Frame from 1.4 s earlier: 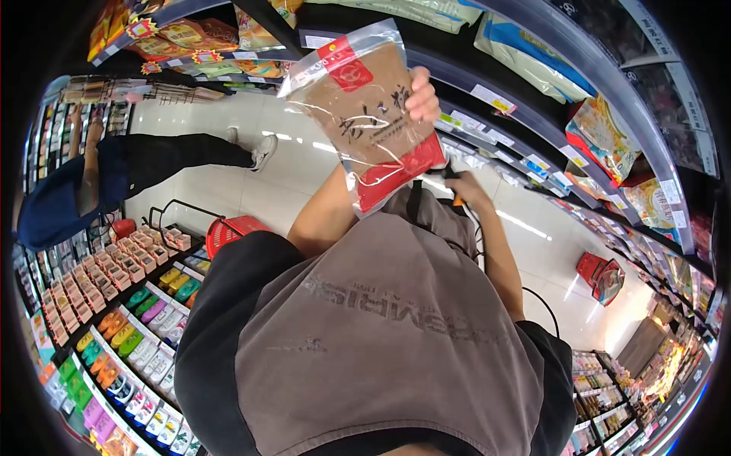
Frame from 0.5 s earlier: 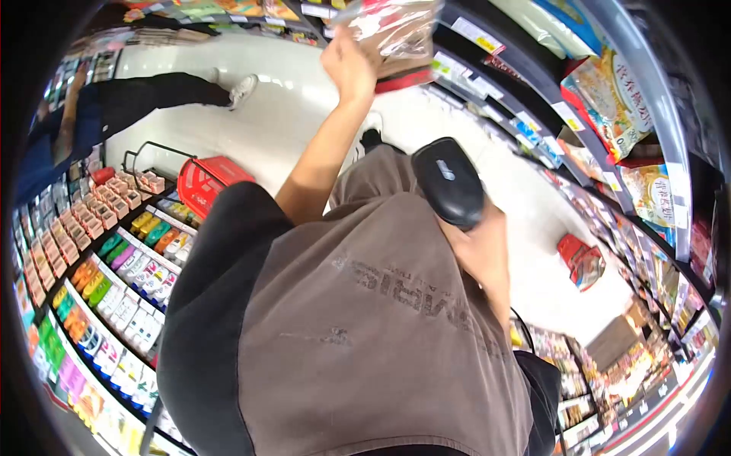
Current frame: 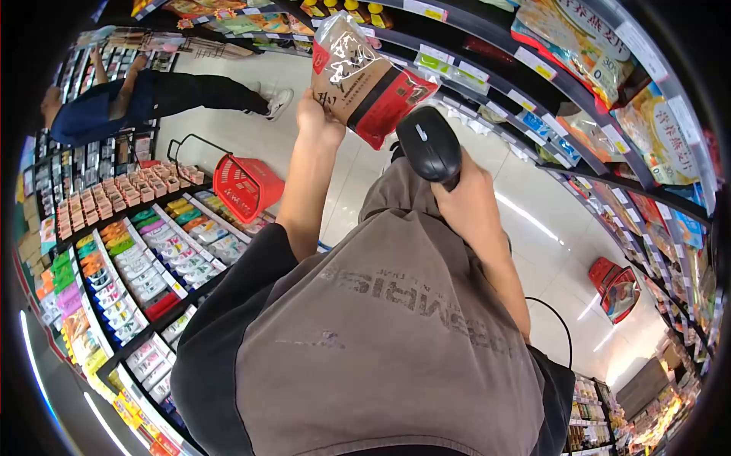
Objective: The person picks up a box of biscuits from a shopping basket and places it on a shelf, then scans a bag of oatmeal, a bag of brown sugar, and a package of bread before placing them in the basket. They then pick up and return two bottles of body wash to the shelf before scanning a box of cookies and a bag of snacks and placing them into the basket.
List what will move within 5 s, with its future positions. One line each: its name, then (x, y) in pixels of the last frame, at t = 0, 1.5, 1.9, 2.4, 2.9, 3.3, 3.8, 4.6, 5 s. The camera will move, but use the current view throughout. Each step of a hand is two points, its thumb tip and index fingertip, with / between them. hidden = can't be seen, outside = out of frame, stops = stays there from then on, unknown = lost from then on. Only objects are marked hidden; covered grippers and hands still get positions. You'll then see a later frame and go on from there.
brown sugar bag with red trim: (365, 84) (574, 226) (588, 236) (620, 268) (615, 290) (593, 301) (617, 292) stops
black and orange barcode scanner: (431, 148) (558, 270) (666, 299) stops
orange package of Daliyuan bread cakes: hidden hidden hidden hidden hidden hidden (660, 237) (660, 248) (662, 255)
left hand: (312, 89)/(332, 74) (607, 258)/(599, 253) (637, 263)/(631, 264) (661, 290)/(656, 284) (640, 319)/(636, 314) (630, 305)/(627, 304) (627, 291)/(624, 282) (659, 259)/(666, 238) (658, 261)/(667, 248)
right hand: (438, 178)/(449, 153) (565, 265)/(566, 256) (633, 305)/(629, 291) (648, 312)/(645, 312) (634, 320)/(632, 319) (621, 321)/(617, 323) (628, 317)/(624, 319) (663, 261)/(671, 258) (662, 270)/(671, 266)

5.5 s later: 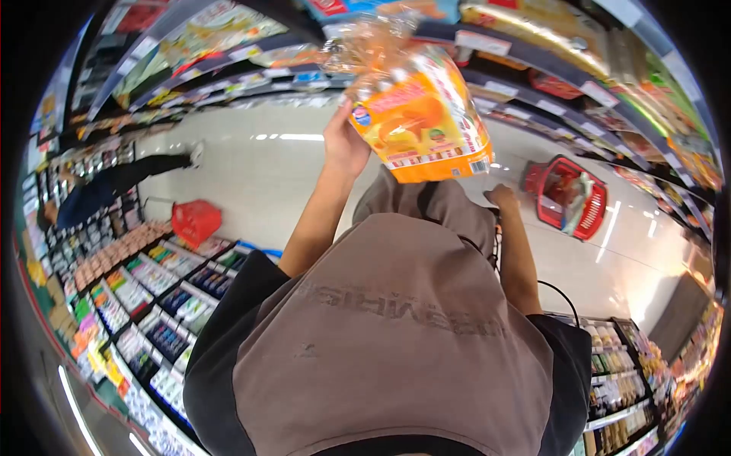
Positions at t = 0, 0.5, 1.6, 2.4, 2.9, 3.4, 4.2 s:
black and orange barcode scanner: hidden hidden (147, 191) (329, 165) (471, 279) hidden hidden
orange package of Daliyuan bread cakes: (420, 116) (241, 195) (150, 183) (196, 129) (453, 221) (570, 218) hidden
left hand: (359, 100)/(371, 87) (221, 145)/(220, 132) (120, 215)/(125, 200) (179, 159)/(157, 144) (429, 234)/(448, 207) (570, 214)/(566, 192) (610, 343)/(617, 342)
right hand: (484, 191)/(497, 192) (409, 123)/(419, 127) (164, 200)/(159, 184) (328, 179)/(340, 174) (477, 254)/(506, 234) (578, 241)/(580, 239) (587, 368)/(586, 368)

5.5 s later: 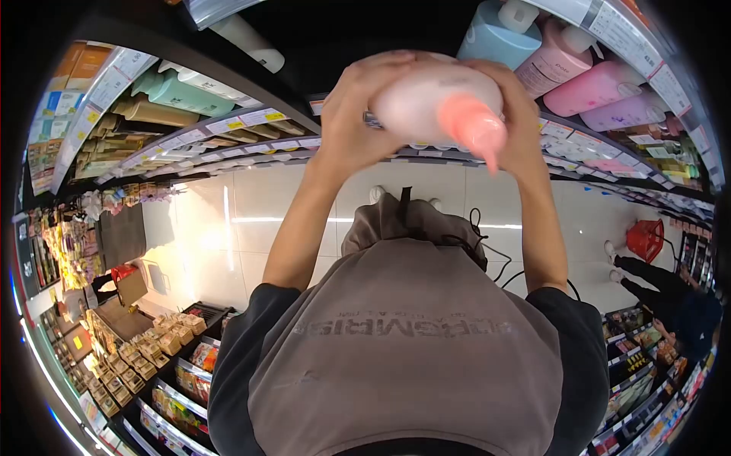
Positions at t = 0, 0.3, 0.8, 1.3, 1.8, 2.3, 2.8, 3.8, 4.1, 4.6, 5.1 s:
pale pink body wash pump bottle: (428, 103) (463, 170) (479, 179) (407, 108) (394, 59) (400, 49) (393, 44) (393, 44) hidden hidden hidden
light blue body wash pump bottle: (498, 39) (498, 39) (498, 39) (498, 39) (498, 39) (498, 39) (489, 66) (493, 72) stops
left hand: (431, 117)/(404, 57) (467, 163)/(455, 118) (462, 123)/(480, 129) (404, 67)/(389, 55) (400, 35)/outside (410, 45)/outside (445, 160)/(426, 136) (298, 318)/(300, 317) (328, 366)/(332, 364) (353, 352)/(356, 346) (338, 366)/(339, 360)
right hand: (470, 102)/(473, 70) (502, 138)/(499, 125) (537, 154)/(508, 149) (437, 141)/(427, 109) (404, 68)/(410, 29) (469, 87)/(487, 59) (494, 57)/(534, 25) (308, 287)/(298, 270) (259, 342)/(251, 335) (260, 379)/(257, 377) outside

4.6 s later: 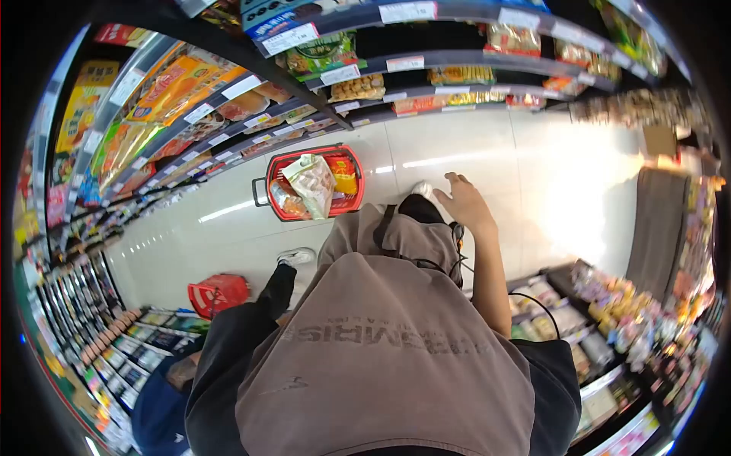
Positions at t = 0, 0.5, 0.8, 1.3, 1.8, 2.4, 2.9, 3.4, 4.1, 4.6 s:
black and orange barcode scanner: (457, 233) (457, 233) (457, 233) (457, 233) (457, 233) (524, 146) (592, 32) (452, 110) (272, 118) (348, 128)
blue birthday cake Oreo box: hidden (303, 3) (303, 3) (289, 1) (323, 74) (375, 75) (363, 72) (305, 131) (227, 172) (290, 214)
left hand: (321, 226)/(321, 233) (331, 208)/(333, 214) (322, 189)/(324, 193) (305, 174)/(306, 178) (272, 122)/(243, 108) (329, 71)/(392, 41) (359, 53)/(360, 53) (298, 122)/(304, 114) (220, 141)/(214, 163) (277, 209)/(286, 209)
right hand: (439, 190)/(451, 176) (347, 41)/(337, 4) (333, 9)/outside outside (334, 34)/(332, 27) (479, 137)/(492, 147) (607, 80)/(572, 34) (488, 128)/(456, 95) (268, 138)/(283, 145) (353, 140)/(360, 133)

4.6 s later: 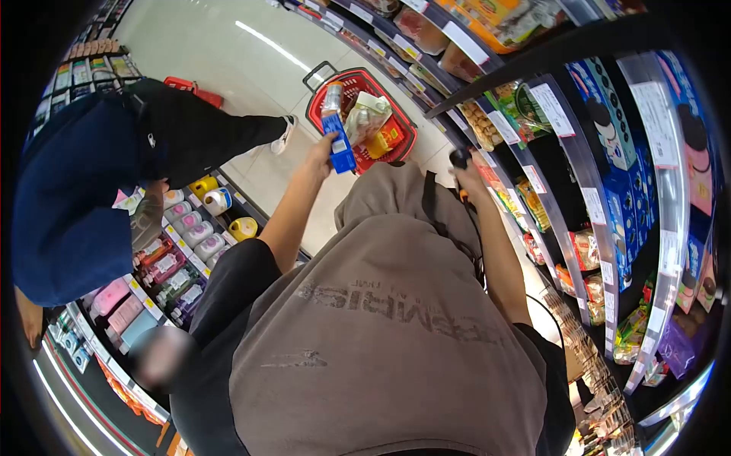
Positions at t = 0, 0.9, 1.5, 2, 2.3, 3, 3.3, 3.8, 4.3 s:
black and orange barcode scanner: (460, 162) (458, 185) (456, 200) (456, 200) (456, 200) (456, 200) (457, 198) (459, 196) (483, 169)
blue birthday cake Oreo box: (338, 142) (361, 156) hidden hidden hidden hidden hidden hidden hidden
green snack bag: (523, 112) (523, 112) (523, 112) (523, 112) (524, 111) (520, 176) (475, 171) (414, 94) (382, 79)
left hand: (338, 132)/(342, 139) (354, 150)/(352, 161) (373, 157)/(371, 160) (396, 144)/(394, 146) (381, 155)/(378, 155) (403, 121)/(407, 133) (436, 99)/(459, 132) (421, 91)/(466, 109) (418, 67)/(466, 82)
right hand: (449, 169)/(455, 168) (447, 185)/(458, 188) (454, 188)/(465, 192) (543, 133)/(554, 135) (535, 132)/(531, 134) (533, 219)/(529, 210) (510, 219)/(506, 220) (453, 203)/(464, 209) (489, 199)/(494, 188)

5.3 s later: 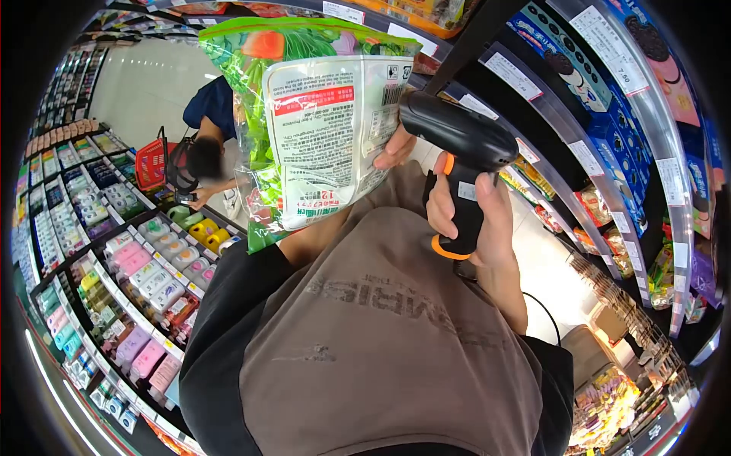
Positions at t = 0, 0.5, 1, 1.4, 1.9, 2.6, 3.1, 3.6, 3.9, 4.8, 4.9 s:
black and orange barcode scanner: (459, 139) (474, 153) (466, 199) hidden hidden hidden hidden hidden hidden hidden hidden
green snack bag: (314, 128) (369, 97) (385, 138) (372, 167) (370, 156) (370, 156) (370, 156) (370, 156) (370, 156) hidden hidden
left hand: (330, 85)/(405, 82) (323, 93)/(334, 83) (374, 151)/(360, 136) (347, 186)/(344, 182) (358, 185)/(354, 186) (364, 165)/(363, 169) (377, 178)/(369, 177) (425, 167)/(424, 164) (469, 154)/(472, 152) (597, 169)/(625, 153) (598, 171)/(627, 154)
right hand: (491, 173)/(440, 170) (474, 174)/(474, 171) (431, 131)/(432, 113) (401, 164)/(401, 163) (440, 181)/(443, 183) (452, 191)/(455, 193) (457, 196)/(459, 198) (473, 210)/(475, 211) (487, 205)/(487, 207) (620, 212)/(647, 214) (630, 219)/(655, 225)

